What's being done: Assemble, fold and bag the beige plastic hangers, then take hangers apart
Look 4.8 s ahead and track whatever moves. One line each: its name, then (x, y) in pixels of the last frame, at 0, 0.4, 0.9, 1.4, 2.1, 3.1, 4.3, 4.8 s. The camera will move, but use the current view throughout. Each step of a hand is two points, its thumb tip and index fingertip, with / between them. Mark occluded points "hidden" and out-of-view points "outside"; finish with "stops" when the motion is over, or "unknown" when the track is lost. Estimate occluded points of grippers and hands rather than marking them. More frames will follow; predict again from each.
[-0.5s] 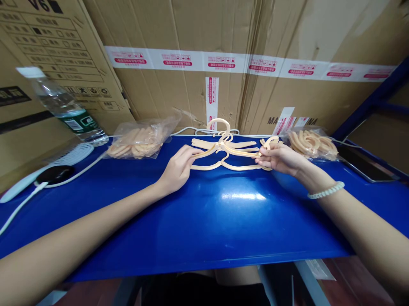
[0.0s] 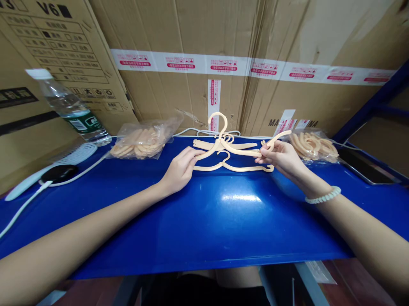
beige plastic hanger: (219, 144) (218, 141) (223, 165) stops
beige hanger extension arm: (275, 139) (282, 135) (275, 166) (276, 171) hidden (273, 174) (280, 171) (280, 171)
left hand: (197, 158)/(206, 156) (198, 156)/(201, 154) (197, 167)/(197, 169) (197, 171)/(199, 174) (199, 170)/(203, 169) (197, 165)/(202, 167) (181, 166)/(182, 168) (183, 169)/(184, 174)
right hand: (254, 149)/(265, 149) (270, 135)/(266, 137) (278, 165)/(278, 164) (274, 170)/(277, 167) (252, 174)/(253, 171) (258, 167)/(256, 163) (289, 162)/(286, 158) (291, 163)/(290, 166)

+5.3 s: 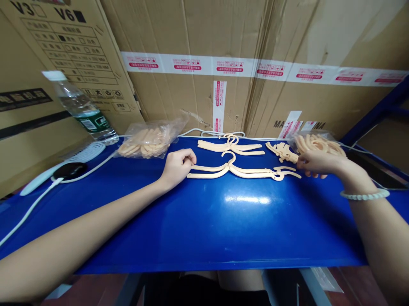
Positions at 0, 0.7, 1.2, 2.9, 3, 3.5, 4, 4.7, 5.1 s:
beige plastic hanger: (231, 149) (231, 149) (231, 149) (231, 149) (231, 149) (231, 149) (242, 132) (227, 150) (227, 150)
left hand: (187, 162)/(194, 165) (190, 160)/(196, 153) (190, 160)/(196, 155) (191, 160)/(197, 157) (191, 160)/(198, 157) (191, 160)/(198, 157) (190, 151)/(197, 146) (205, 161)/(210, 161) (206, 161)/(210, 160)

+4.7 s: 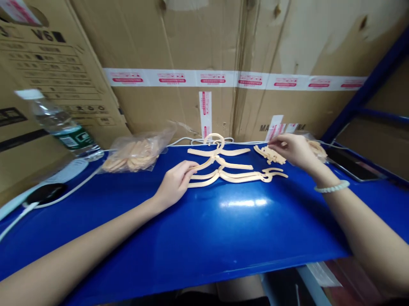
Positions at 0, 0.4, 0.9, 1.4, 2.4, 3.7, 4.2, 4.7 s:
beige plastic hanger: (215, 156) (216, 157) (215, 156) (209, 152) (214, 156) (221, 182) (221, 181) (220, 176)
beige hanger extension arm: hidden hidden (269, 151) (252, 139) (263, 150) hidden (276, 179) (270, 174)
left hand: (195, 169)/(200, 169) (195, 169)/(200, 168) (195, 168)/(199, 167) (191, 165)/(196, 164) (192, 167)/(197, 166) (194, 187)/(196, 190) (196, 187)/(192, 191) (195, 180)/(192, 183)
right hand: (270, 146)/(269, 148) (277, 160)/(268, 156) (273, 152)/(269, 153) (265, 139)/(265, 139) (249, 159)/(255, 159) unknown

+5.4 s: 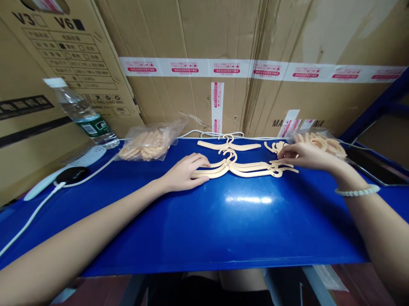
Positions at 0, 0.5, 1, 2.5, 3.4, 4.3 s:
left hand: (208, 177)/(211, 168) (207, 174)/(209, 168) (206, 174)/(207, 171) (199, 158)/(197, 170) (193, 156)/(190, 174) (204, 154)/(206, 151)
right hand: (278, 162)/(281, 161) (279, 175)/(281, 167) (279, 172)/(286, 170) (283, 145)/(300, 159) (293, 146)/(299, 161) (298, 143)/(295, 146)

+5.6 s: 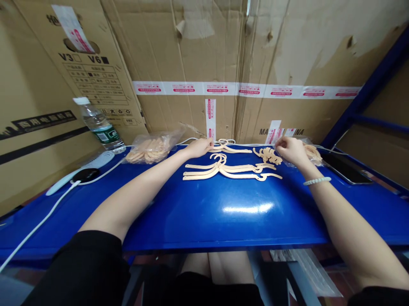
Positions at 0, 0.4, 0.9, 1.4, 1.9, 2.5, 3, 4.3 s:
beige plastic hanger: (224, 149) (223, 146) (215, 158) (213, 163) (214, 163) (213, 163) (212, 162) (207, 152)
beige hanger extension arm: hidden (261, 155) (259, 152) (254, 147) (256, 151) (253, 152) (253, 146) (266, 140)
left hand: (212, 147)/(212, 148) (208, 153)/(206, 152) (199, 170)/(207, 165) (198, 171)/(205, 168) (197, 170)/(204, 168) (197, 170)/(204, 168) (197, 170)/(203, 168) (198, 169)/(199, 165)
right hand: (279, 148)/(275, 147) (262, 155)/(265, 158) (261, 154)/(266, 156) (247, 161)/(251, 159) (246, 163)/(252, 161) (246, 166)/(251, 164) (239, 162)/(248, 158) (259, 139)/(260, 140)

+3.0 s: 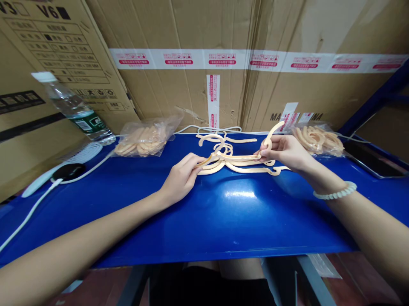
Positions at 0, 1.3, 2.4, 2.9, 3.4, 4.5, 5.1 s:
beige plastic hanger: (219, 156) (213, 144) (225, 167) stops
beige hanger extension arm: (270, 136) (288, 127) (282, 172) stops
left hand: (201, 165)/(208, 163) (202, 165)/(204, 160) (201, 174)/(206, 171) (203, 173)/(205, 169) (202, 172)/(206, 170) (212, 187)/(215, 191) (212, 187)/(215, 191)
right hand: (254, 157)/(264, 151) (281, 127)/(280, 128) (283, 171)/(286, 168) (285, 169)/(288, 166) (273, 167)/(292, 164) (278, 151)/(293, 158) (282, 152)/(294, 159)

